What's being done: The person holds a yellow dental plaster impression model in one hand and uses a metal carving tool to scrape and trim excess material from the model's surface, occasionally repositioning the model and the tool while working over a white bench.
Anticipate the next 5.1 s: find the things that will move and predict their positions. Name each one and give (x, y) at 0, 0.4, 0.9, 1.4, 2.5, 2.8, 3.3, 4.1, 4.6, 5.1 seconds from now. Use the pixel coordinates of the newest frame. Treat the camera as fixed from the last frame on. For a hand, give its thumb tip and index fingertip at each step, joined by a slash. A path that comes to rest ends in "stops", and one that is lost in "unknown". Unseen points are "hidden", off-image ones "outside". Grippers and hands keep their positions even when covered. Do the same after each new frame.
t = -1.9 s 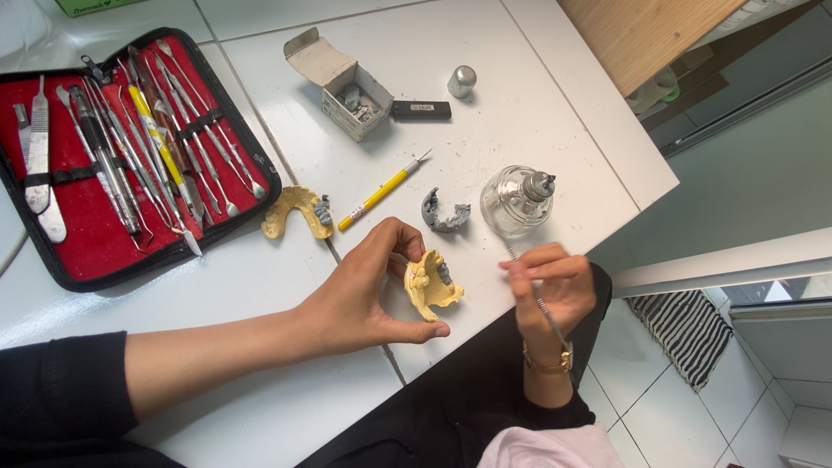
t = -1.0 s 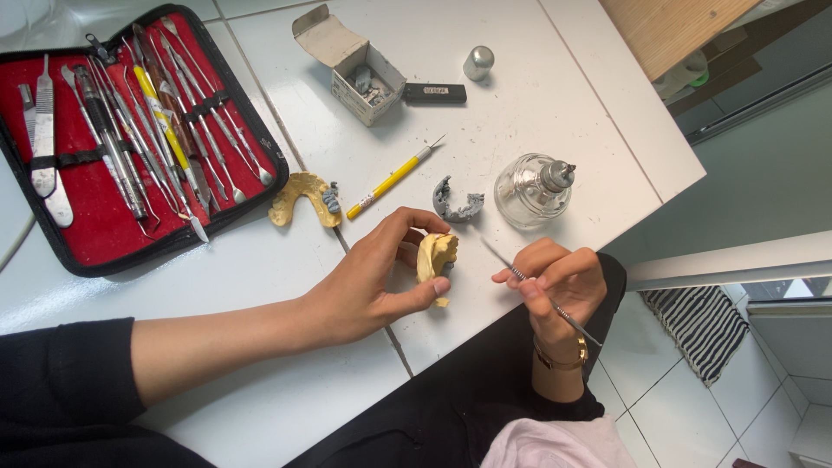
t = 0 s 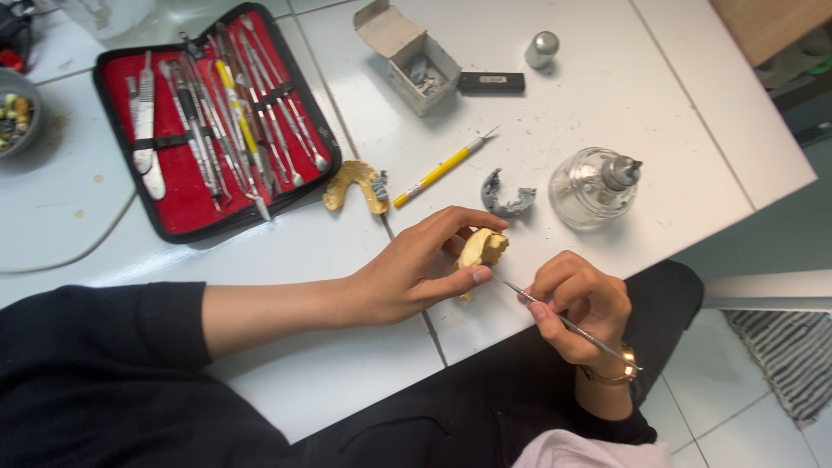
left hand: (487, 276)/(502, 226) (488, 275)/(502, 226) (492, 276)/(506, 225) (493, 276)/(507, 226) (491, 281)/(507, 227) (491, 280)/(508, 227) (492, 284)/(507, 229) (494, 291)/(512, 230) stops

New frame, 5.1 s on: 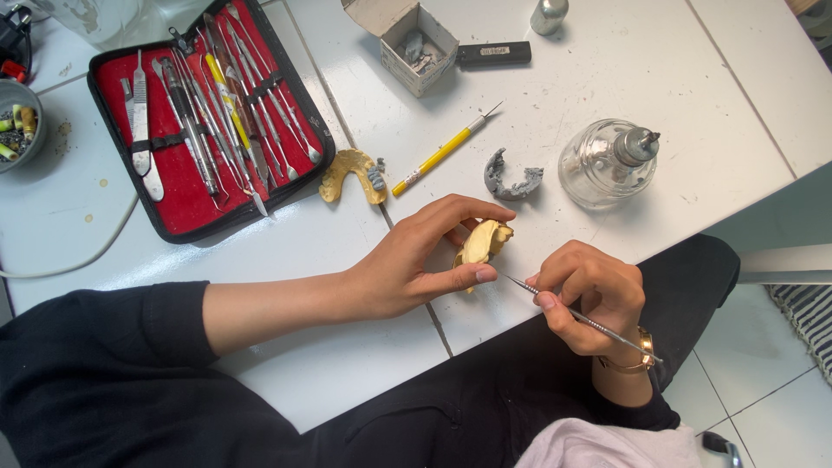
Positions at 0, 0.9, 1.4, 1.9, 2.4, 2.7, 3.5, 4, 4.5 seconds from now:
metal carving tool: (577, 315) (571, 311) (571, 312) (570, 307) (592, 320) (674, 251) (672, 231) (567, 331) (562, 331)
left hand: (492, 280)/(508, 217) (491, 276)/(506, 216) (489, 268)/(503, 215) (491, 268)/(503, 214) (489, 264)/(503, 213) (488, 267)/(502, 217) (490, 261)/(510, 213) stops
right hand: (543, 289)/(564, 302) (542, 290)/(562, 304) (542, 293)/(569, 304) (544, 288)/(568, 300) (560, 296)/(577, 305) (657, 212)/(690, 227) (657, 200)/(695, 219) (540, 295)/(566, 315) (534, 298)/(558, 318)

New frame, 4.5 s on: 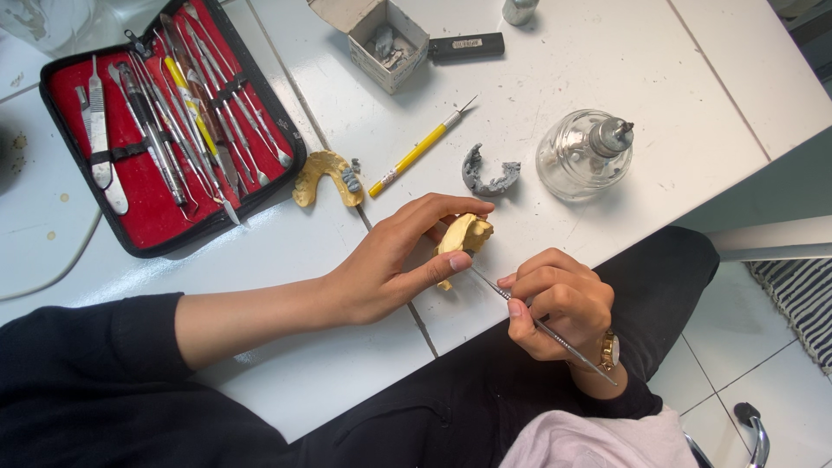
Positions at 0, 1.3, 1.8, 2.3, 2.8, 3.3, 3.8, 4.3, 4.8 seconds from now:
metal carving tool: (539, 322) (540, 321) (537, 318) (534, 316) (537, 312) (536, 313) (544, 316) (665, 231) (651, 210)
right hand: (512, 292)/(535, 310) (513, 287)/(534, 306) (508, 286)/(530, 302) (505, 286)/(529, 303) (509, 282)/(530, 298) (508, 282)/(530, 297) (519, 283)/(538, 302) (658, 202)/(694, 213) (637, 189)/(668, 194)

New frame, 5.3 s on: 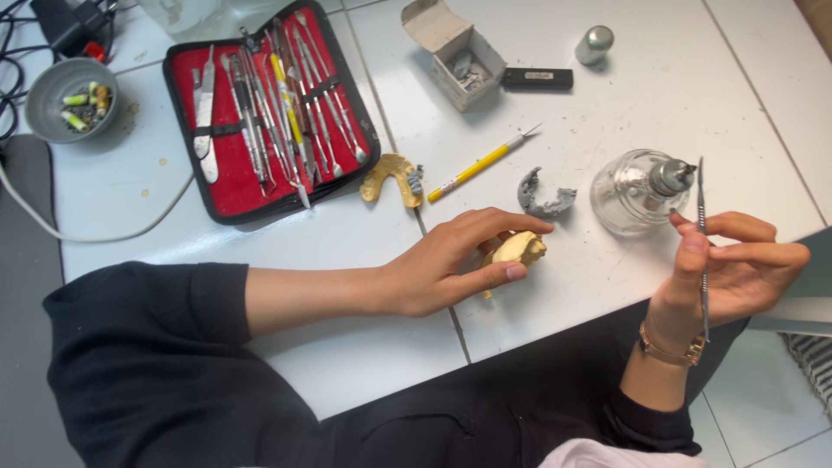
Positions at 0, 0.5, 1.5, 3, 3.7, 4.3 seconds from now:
metal carving tool: (703, 250) (700, 257) (608, 359) (565, 358) stops
left hand: (522, 273)/(548, 234) (521, 276)/(545, 235) (523, 287)/(545, 238) stops
right hand: (688, 235)/(727, 250) (685, 233)/(728, 252) (574, 318)/(597, 323) (530, 319)/(555, 332) (528, 322)/(551, 333) (530, 326)/(557, 338)

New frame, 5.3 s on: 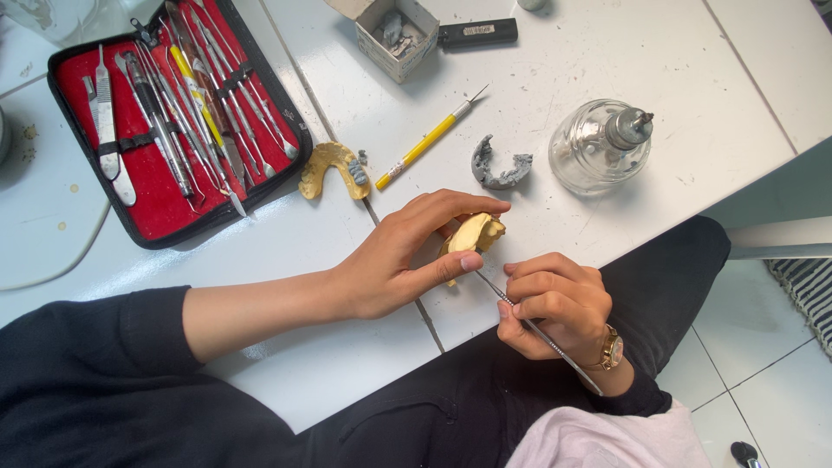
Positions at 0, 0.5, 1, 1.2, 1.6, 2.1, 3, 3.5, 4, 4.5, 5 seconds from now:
metal carving tool: (534, 328) (533, 327) (600, 310) (689, 247) (688, 212) (699, 201) (687, 189) (669, 223) (547, 331) (541, 336) (537, 335)
left hand: (478, 263)/(502, 207) (477, 262)/(499, 207) (463, 239)/(494, 203) (454, 229)/(490, 208) (467, 310)/(490, 200) (463, 298)/(478, 203) (470, 308)/(487, 209) (463, 298)/(490, 199) (478, 295)/(490, 174) (479, 299)/(488, 190) (481, 300)/(482, 196)
right hand: (499, 295)/(523, 306) (499, 296)/(525, 306) (567, 279)/(595, 277) (669, 209)/(709, 216) (677, 182)/(711, 186) (684, 182)/(710, 182) (685, 168)/(707, 178) (645, 191)/(672, 194) (517, 296)/(542, 302) (518, 301)/(537, 312) (514, 303)/(534, 315)

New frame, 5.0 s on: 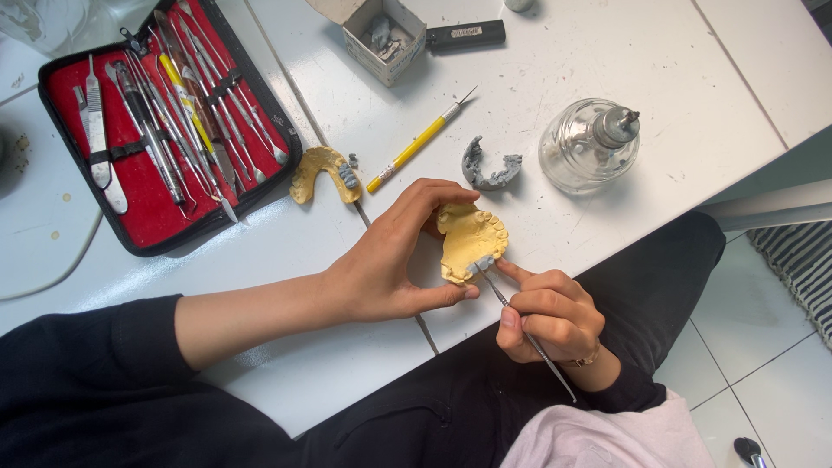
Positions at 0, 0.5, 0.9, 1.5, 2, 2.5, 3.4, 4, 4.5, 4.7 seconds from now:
metal carving tool: (529, 334) (531, 336) (534, 336) (536, 342) (543, 346) (541, 342) (669, 214) (674, 185) (669, 179) (666, 179)
left hand: (473, 300)/(472, 197) (472, 301)/(473, 199) (472, 301)/(474, 199) (470, 301)/(474, 194) (470, 303)/(475, 195) (471, 303)/(480, 197) (470, 290)/(480, 195) (464, 284)/(475, 204) (461, 281)/(477, 202) (452, 281)/(477, 205)
right hand: (507, 302)/(526, 315) (509, 304)/(529, 316) (512, 304)/(532, 316) (514, 308)/(534, 321) (521, 307)/(540, 321) (523, 306)/(541, 319) (657, 200)/(684, 196) (688, 182)/(699, 177) (679, 181)/(690, 169) (677, 178)/(685, 170)

